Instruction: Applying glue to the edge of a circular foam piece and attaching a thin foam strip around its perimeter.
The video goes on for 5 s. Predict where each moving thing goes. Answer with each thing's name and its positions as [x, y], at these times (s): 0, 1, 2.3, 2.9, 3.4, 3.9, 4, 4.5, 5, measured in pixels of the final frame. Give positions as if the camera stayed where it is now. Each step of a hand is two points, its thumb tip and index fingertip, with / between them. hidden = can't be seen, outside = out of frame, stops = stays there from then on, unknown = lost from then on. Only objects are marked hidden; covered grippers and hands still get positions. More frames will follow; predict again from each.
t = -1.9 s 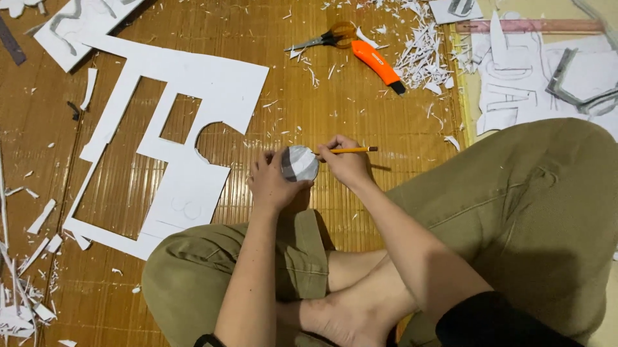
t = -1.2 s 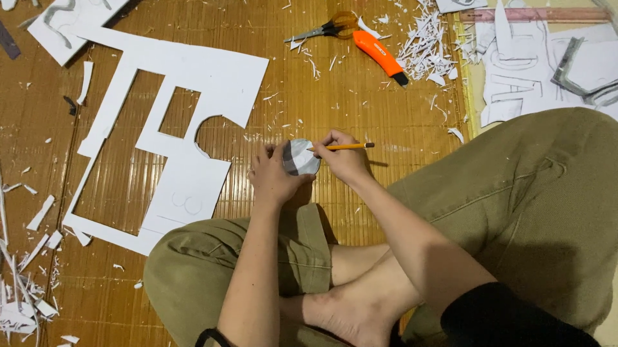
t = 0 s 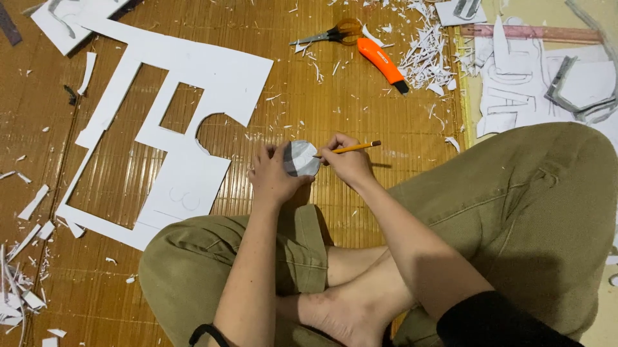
round grey and white foam disc: [301, 159] [303, 159] [229, 108] [286, 140] [288, 149] stops
yellow pencil: [349, 148] [425, 70] [365, 127] [363, 137] [359, 142] stops
long thin grey foam strip: [608, 50] [608, 50] [608, 50] [608, 50] [608, 50] [601, 91] [607, 71] [515, 75] [443, 71]
left hand: [314, 180]/[287, 144] [307, 180]/[291, 133] [223, 140]/[209, 132] [277, 146]/[233, 137] [269, 158]/[240, 145] [274, 183]/[244, 170] [274, 183]/[245, 169] [282, 173]/[268, 158] [312, 168]/[314, 156]
right hand: [323, 153]/[322, 156] [387, 82]/[390, 75] [389, 117]/[381, 117] [374, 136]/[365, 124] outside [512, 144]/[513, 147] [524, 117]/[526, 117] [423, 85]/[440, 68] [375, 115]/[372, 105]

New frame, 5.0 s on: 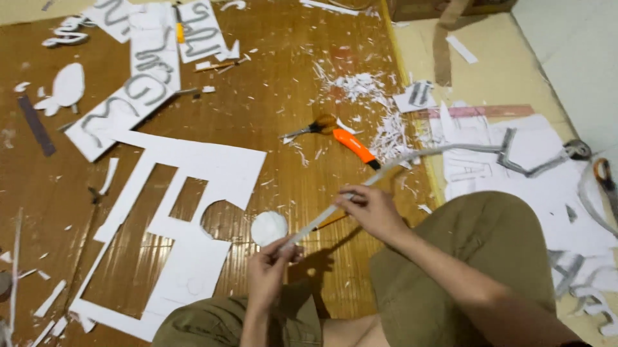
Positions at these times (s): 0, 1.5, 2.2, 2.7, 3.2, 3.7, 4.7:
round grey and white foam disc: [269, 229] [269, 229] [274, 235] [299, 231] [304, 228] [304, 231] [307, 235]
long thin grey foam strip: [396, 161] [382, 177] [395, 197] [395, 202] [390, 211] stops
left hand: [292, 249]/[293, 237] [297, 268]/[295, 245] [285, 253]/[255, 213] [311, 251]/[270, 213] [314, 244]/[282, 209] [304, 231]/[264, 203] [290, 235]/[283, 225]
right hand: [340, 203]/[339, 193] [336, 230]/[335, 224] [330, 216]/[322, 217] [320, 214]/[311, 210] [322, 213]/[314, 208] [322, 213]/[315, 210] [321, 215]/[315, 215]

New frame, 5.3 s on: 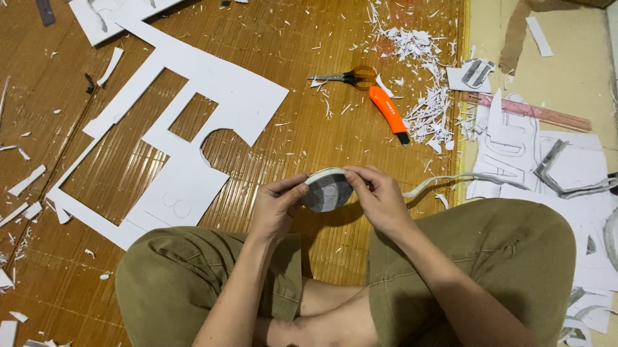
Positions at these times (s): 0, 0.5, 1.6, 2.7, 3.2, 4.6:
round grey and white foam disc: [327, 190] [327, 193] [315, 195] [319, 196] [316, 194] [347, 185]
long thin grey foam strip: [425, 184] [424, 184] [424, 192] [431, 200] [422, 195] [446, 206]
left hand: [309, 187]/[302, 173] [311, 189]/[305, 177] [307, 182]/[303, 169] [307, 178]/[306, 168] [302, 172]/[303, 169] outside/[3, 129]
right hand: [349, 172]/[340, 171] [349, 173]/[340, 171] [338, 187]/[331, 175] [338, 183]/[331, 172] [335, 187]/[332, 175] [379, 185]/[368, 180]

